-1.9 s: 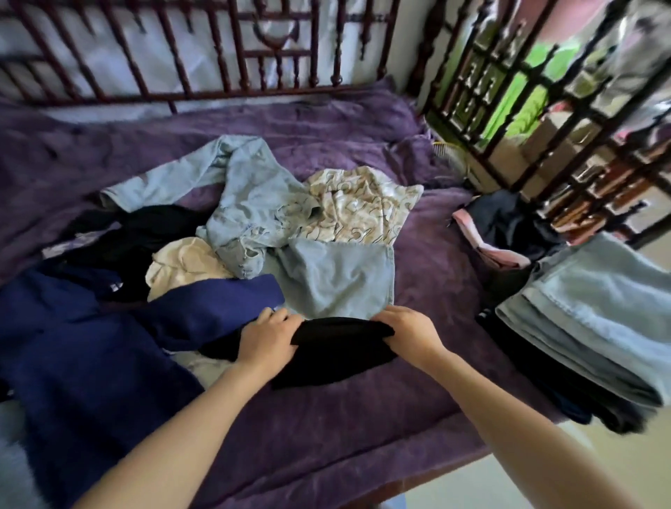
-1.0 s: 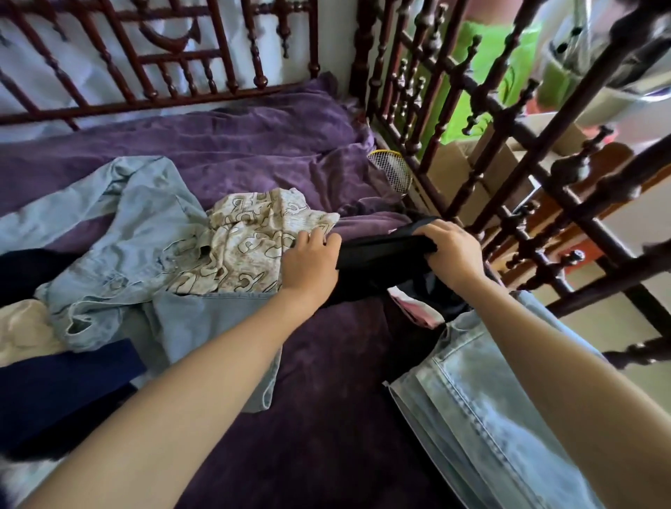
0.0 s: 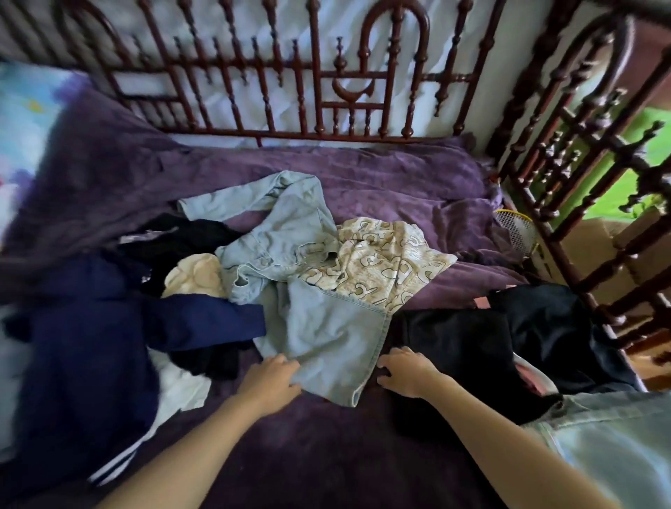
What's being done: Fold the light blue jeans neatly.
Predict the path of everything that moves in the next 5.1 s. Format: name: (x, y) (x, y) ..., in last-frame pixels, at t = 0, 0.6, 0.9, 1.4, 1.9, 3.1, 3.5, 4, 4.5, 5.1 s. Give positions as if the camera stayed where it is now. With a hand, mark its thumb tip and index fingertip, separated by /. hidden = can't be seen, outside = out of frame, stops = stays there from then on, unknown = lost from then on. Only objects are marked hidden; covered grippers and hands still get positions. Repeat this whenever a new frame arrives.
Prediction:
light blue jeans: (294, 257) (294, 257) (294, 257) (294, 257) (281, 247) (380, 209) (423, 379) outside outside (469, 508)
left hand: (302, 378)/(299, 361) (181, 358)/(185, 343) (115, 339)/(122, 328) (122, 332)/(127, 321) (138, 319)/(145, 310) unknown
right hand: (376, 374)/(375, 359) (283, 368)/(286, 349) (222, 341)/(234, 322) (222, 291)/(249, 290) (256, 267)/(247, 270) unknown

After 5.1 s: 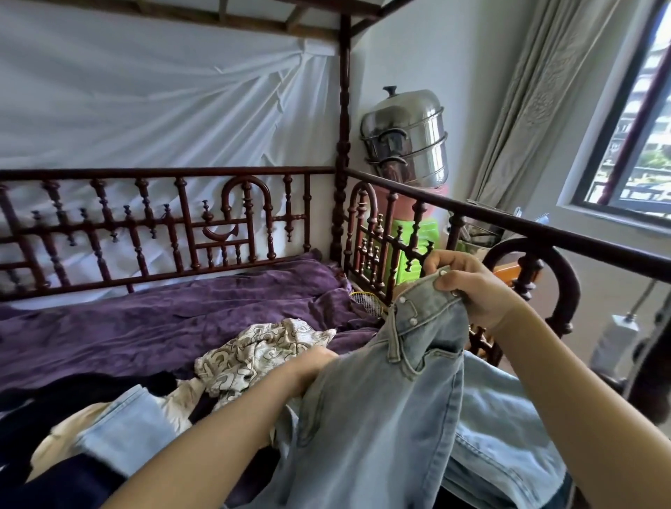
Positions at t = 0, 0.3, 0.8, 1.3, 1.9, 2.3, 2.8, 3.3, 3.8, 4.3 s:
light blue jeans: (377, 420) (348, 425) (319, 450) (326, 436) (295, 294) (236, 448) outside outside outside outside
left hand: (355, 369)/(348, 380) (269, 325)/(268, 316) (235, 412)/(221, 415) (198, 416)/(186, 416) (139, 224)/(133, 205) (111, 441)/(94, 453) outside outside outside/(73, 501) outside
right hand: (435, 288)/(433, 278) (435, 294)/(441, 291) (380, 308)/(384, 301) (390, 294)/(392, 288) (390, 113)/(397, 112) (301, 316)/(299, 321) outside outside outside outside/(241, 507)

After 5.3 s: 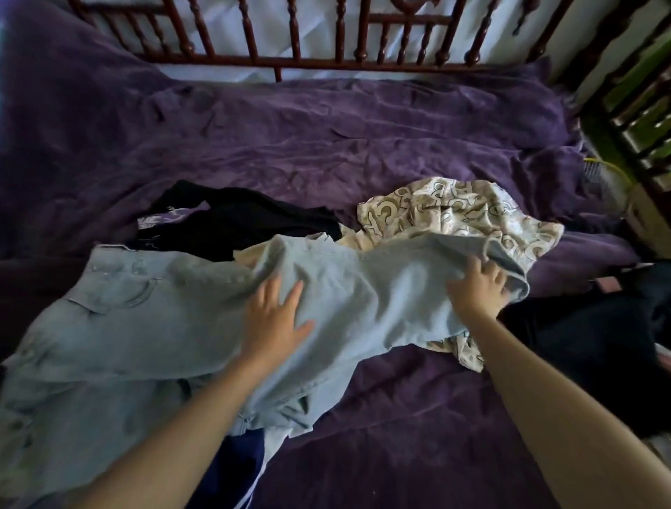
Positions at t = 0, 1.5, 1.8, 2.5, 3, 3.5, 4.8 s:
light blue jeans: (257, 331) (243, 369) (242, 394) (262, 379) (274, 397) (288, 408) (281, 380)
left hand: (310, 324)/(295, 289) (294, 505)/(301, 450) (305, 462)/(311, 424) outside/(251, 470) (257, 471)/(253, 408) (273, 432)/(255, 427) (196, 485)/(196, 470)
right hand: (452, 278)/(473, 255) (369, 441)/(378, 428) outside outside (631, 493)/(636, 491) outside (620, 489)/outside

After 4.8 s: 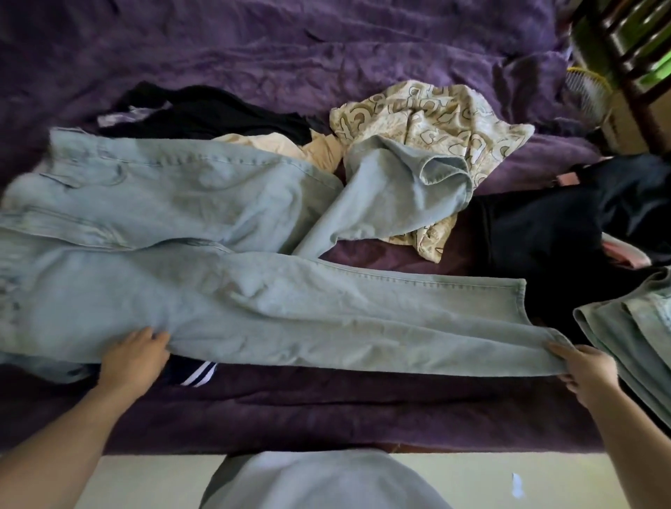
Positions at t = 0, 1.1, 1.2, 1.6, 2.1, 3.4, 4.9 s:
light blue jeans: (241, 257) (252, 277) (252, 277) (255, 264) (270, 246) (279, 259) (263, 273)
left hand: (163, 344)/(164, 336) (244, 279)/(240, 263) (239, 269)/(236, 248) (256, 217)/(241, 188) (256, 196)/(233, 175) (218, 262)/(186, 244) (32, 153)/(26, 145)
right hand: (544, 343)/(564, 356) (399, 186)/(425, 185) (402, 175)/(426, 173) (416, 158)/(418, 167) (517, 127)/(523, 137) (570, 186)/(582, 181) (194, 218)/(203, 204)

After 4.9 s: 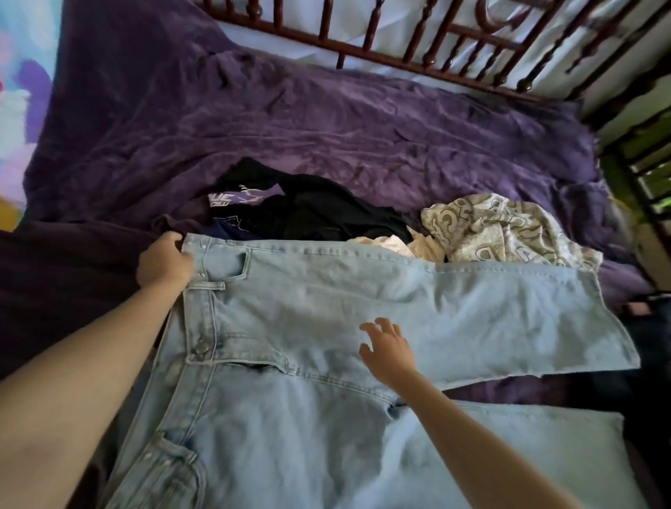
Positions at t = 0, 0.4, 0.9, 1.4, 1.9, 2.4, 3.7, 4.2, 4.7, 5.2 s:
light blue jeans: (367, 373) (370, 378) (379, 405) (386, 445) (388, 451) (369, 456) (446, 468) (448, 476) (468, 500) outside
left hand: (184, 250)/(172, 237) (205, 246)/(200, 238) (171, 430)/(177, 398) outside outside outside (494, 465)/(475, 414) outside/(459, 484) outside outside
right hand: (362, 340)/(358, 319) (369, 342)/(367, 322) (318, 367)/(301, 303) (420, 506)/(411, 498) outside/(378, 501) (555, 477)/(546, 452) outside outside outside outside

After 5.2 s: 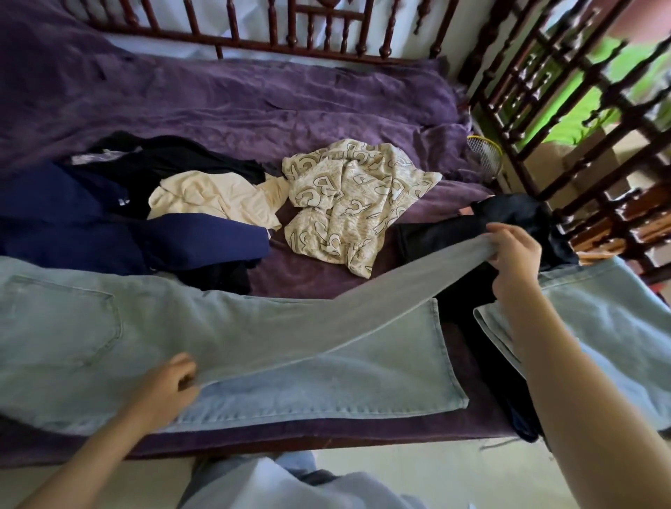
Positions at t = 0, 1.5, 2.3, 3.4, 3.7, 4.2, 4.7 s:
light blue jeans: (215, 352) (216, 356) (71, 334) (76, 337) outside outside outside
left hand: (198, 383)/(182, 391) (222, 420)/(223, 423) outside (7, 404)/(22, 361) outside/(21, 367) outside outside
right hand: (491, 236)/(486, 225) (443, 375)/(449, 385) outside (192, 398)/(187, 404) outside outside (24, 315)/(52, 274)

